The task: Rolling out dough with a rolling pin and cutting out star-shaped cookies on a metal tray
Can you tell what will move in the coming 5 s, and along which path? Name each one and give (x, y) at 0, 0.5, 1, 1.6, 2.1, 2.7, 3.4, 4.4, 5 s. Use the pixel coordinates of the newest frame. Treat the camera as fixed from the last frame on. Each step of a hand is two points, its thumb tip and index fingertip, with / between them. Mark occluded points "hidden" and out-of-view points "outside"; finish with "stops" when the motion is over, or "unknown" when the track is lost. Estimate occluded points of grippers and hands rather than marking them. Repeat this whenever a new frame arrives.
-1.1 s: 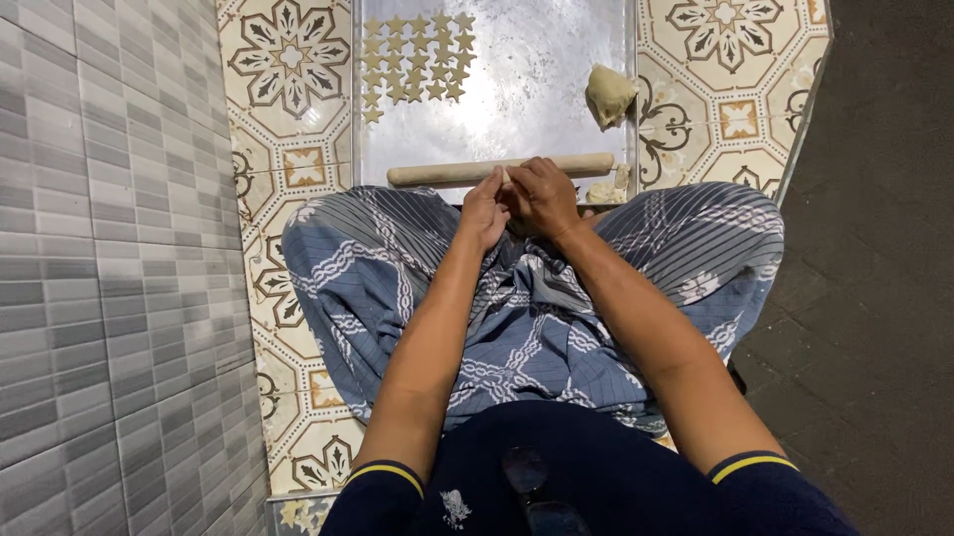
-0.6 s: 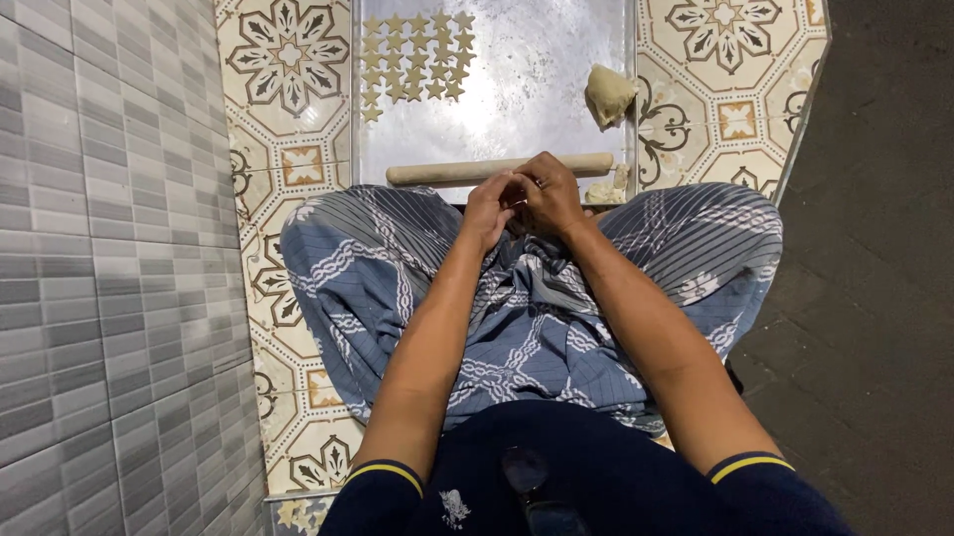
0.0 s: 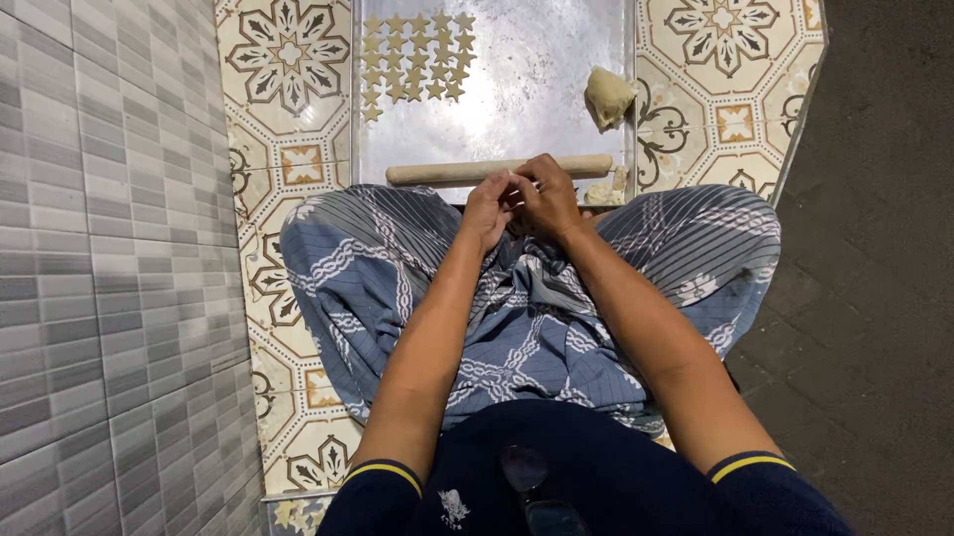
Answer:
right hand: (508, 180)/(512, 174) (506, 185)/(512, 179) (512, 181)/(515, 176) (507, 185)/(512, 175) (513, 174)/(521, 174) (510, 182)/(515, 172) (508, 176)/(508, 158) (506, 178)/(509, 168) (511, 333)/(505, 258)

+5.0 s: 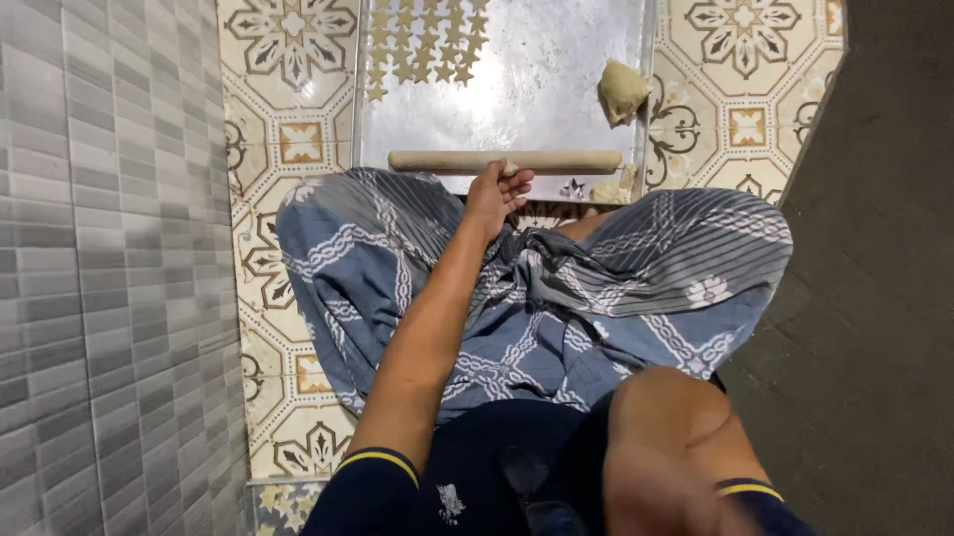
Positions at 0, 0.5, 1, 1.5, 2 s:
left hand: (500, 163)/(516, 169) (505, 166)/(514, 172) (520, 168)/(527, 174) (517, 161)/(533, 171) (522, 173)/(531, 179)
right hand: (518, 325)/(513, 250) (510, 188)/(511, 173) (516, 174)/(522, 160) (519, 171)/(522, 164) (520, 176)/(526, 170)

